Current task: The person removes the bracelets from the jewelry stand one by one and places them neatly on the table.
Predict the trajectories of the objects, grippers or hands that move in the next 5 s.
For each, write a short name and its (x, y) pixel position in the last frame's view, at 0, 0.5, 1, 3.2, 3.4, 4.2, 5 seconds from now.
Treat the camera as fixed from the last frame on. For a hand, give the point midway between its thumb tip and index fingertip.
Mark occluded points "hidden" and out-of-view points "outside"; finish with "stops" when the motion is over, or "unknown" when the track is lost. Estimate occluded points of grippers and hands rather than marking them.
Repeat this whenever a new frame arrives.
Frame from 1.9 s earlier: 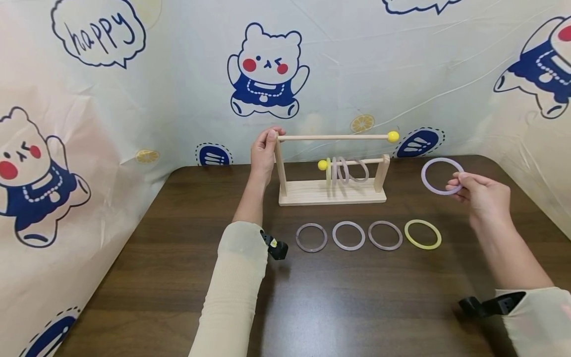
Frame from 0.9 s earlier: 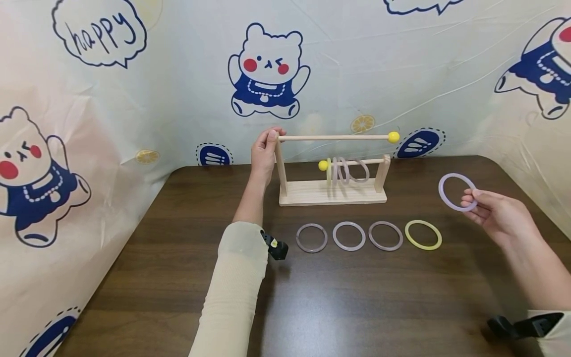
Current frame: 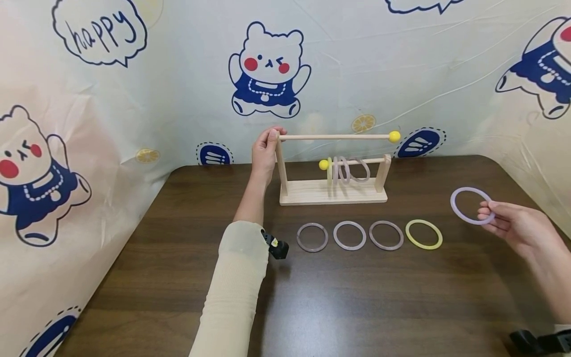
lavender purple bracelet: (473, 205) (473, 216) (470, 225) hidden hidden (466, 234) (466, 234)
right hand: (479, 205) (480, 214) (474, 220) unknown

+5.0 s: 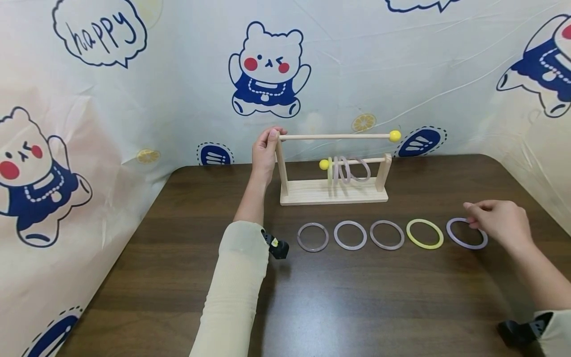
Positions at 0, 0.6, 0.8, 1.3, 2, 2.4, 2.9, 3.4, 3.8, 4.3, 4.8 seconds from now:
right hand: (460, 209) (440, 202) (433, 200) (421, 198) (410, 199) (402, 196) (388, 194) (377, 193) (368, 194) (354, 194) (338, 200)

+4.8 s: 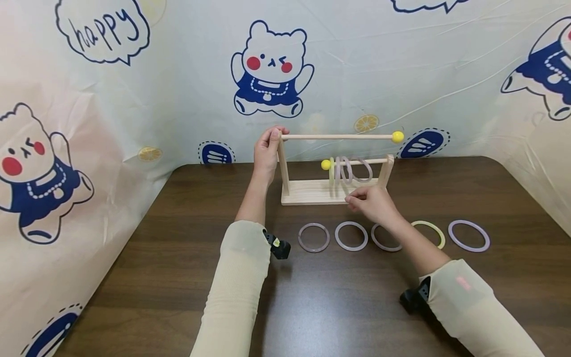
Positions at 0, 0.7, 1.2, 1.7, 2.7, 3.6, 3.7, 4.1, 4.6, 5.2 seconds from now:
pale yellow-green bracelet: (332, 175) (332, 175) (331, 175) (331, 175) (333, 174) (328, 175) (327, 177) (325, 179) (328, 180) (324, 185)
right hand: (340, 200) (327, 187) (323, 179) (322, 175) (326, 174) (328, 173) (328, 173) (328, 174) (330, 175) (327, 181)

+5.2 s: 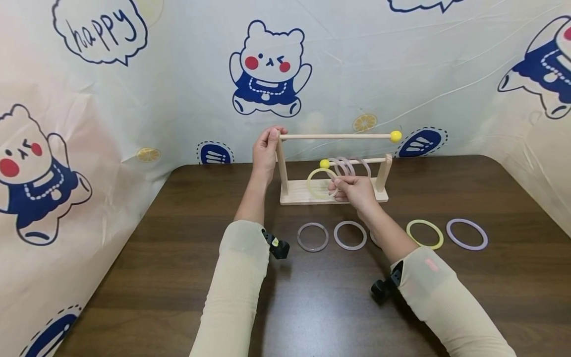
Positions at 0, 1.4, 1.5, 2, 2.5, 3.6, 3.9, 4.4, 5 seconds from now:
pale yellow-green bracelet: (323, 183) (311, 205) (310, 207) (309, 218) (310, 225) (311, 257) (309, 264) (315, 275) (317, 279)
right hand: (325, 180) (312, 200) (311, 202) (310, 210) (310, 218) (308, 245) (306, 251) (310, 263) (310, 266)

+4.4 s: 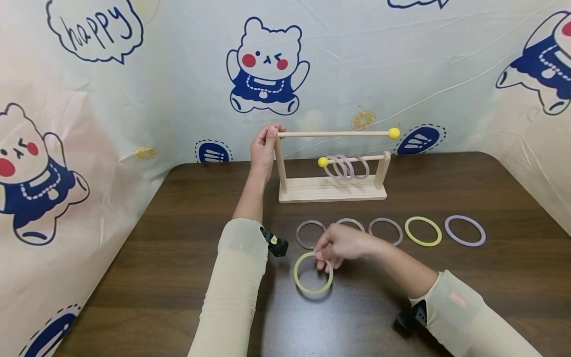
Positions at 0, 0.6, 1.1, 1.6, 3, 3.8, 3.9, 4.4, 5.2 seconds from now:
right hand: (308, 261) (309, 264) (311, 262) (309, 260) (308, 252) (312, 231) (312, 228) (314, 209) (328, 180)

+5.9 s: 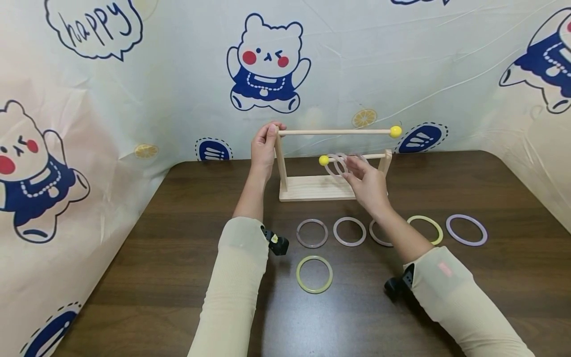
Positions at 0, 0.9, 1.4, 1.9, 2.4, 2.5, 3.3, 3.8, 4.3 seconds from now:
right hand: (338, 165) (330, 171) (325, 170) (327, 167) (327, 164) stops

